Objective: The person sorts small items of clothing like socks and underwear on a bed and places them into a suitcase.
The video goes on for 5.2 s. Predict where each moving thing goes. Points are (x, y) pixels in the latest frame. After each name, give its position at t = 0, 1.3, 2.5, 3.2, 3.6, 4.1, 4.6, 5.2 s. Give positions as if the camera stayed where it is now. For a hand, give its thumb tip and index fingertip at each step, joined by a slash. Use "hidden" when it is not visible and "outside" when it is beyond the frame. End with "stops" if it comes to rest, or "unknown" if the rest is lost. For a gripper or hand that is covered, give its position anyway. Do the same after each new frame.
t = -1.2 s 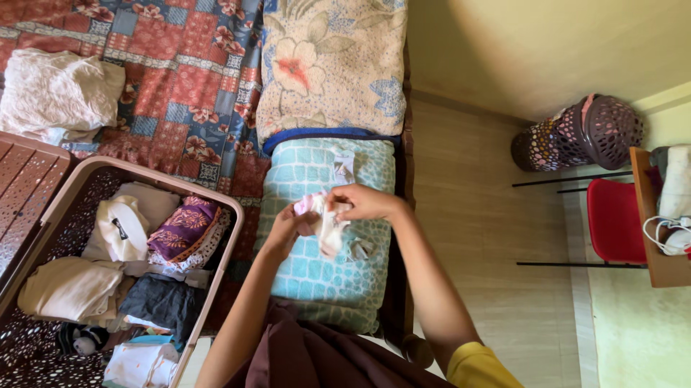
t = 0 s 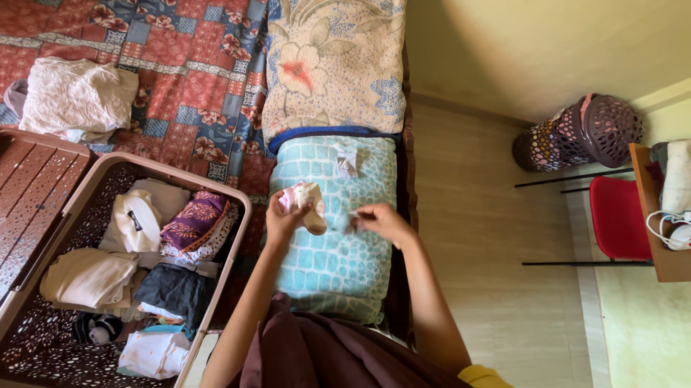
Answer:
bundle of small pink and cream socks: (303, 204) (289, 181) (256, 211) (71, 362) (73, 342) (69, 348) (16, 379) hidden
small grey sock: (345, 222) (311, 184) hidden hidden hidden hidden hidden hidden
small light grey sock: (347, 163) (347, 163) (278, 217) hidden hidden hidden hidden hidden
folded white garment with black label: (136, 221) (136, 221) (136, 221) (136, 221) (136, 221) (136, 221) (136, 221) (159, 224)
left hand: (310, 204)/(291, 191) (301, 187)/(289, 178) (263, 208)/(254, 193) (107, 348)/(93, 334) outside (0, 374)/outside outside outside
right hand: (354, 226)/(349, 220) (303, 190)/(312, 159) (274, 209)/(269, 199) (120, 335)/(108, 307) (105, 331)/(96, 306) (114, 333)/(117, 327) (109, 318)/(108, 311) (149, 228)/(162, 219)

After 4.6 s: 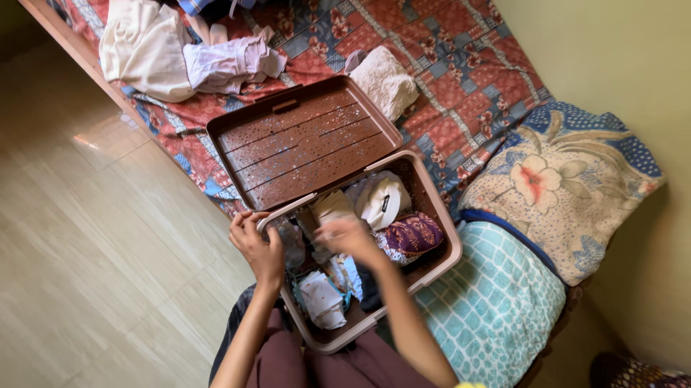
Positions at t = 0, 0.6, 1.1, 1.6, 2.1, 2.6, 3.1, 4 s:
folded white garment with black label: (381, 202) (377, 201) (381, 201) (306, 237) (293, 235) (291, 236) (283, 231) (283, 231)
left hand: (269, 229)/(267, 217) (304, 218)/(294, 202) (302, 223)/(296, 208) (281, 230)/(274, 210) (277, 234)/(273, 213) (278, 234)/(280, 213) (386, 227)/(385, 201) (405, 223)/(394, 193)
right hand: (327, 243)/(324, 236) (367, 198)/(373, 197) (374, 194)/(376, 192) (297, 239)/(294, 224) (299, 255)/(305, 226) (303, 237)/(300, 231) (400, 232)/(403, 220) (405, 229)/(414, 205)

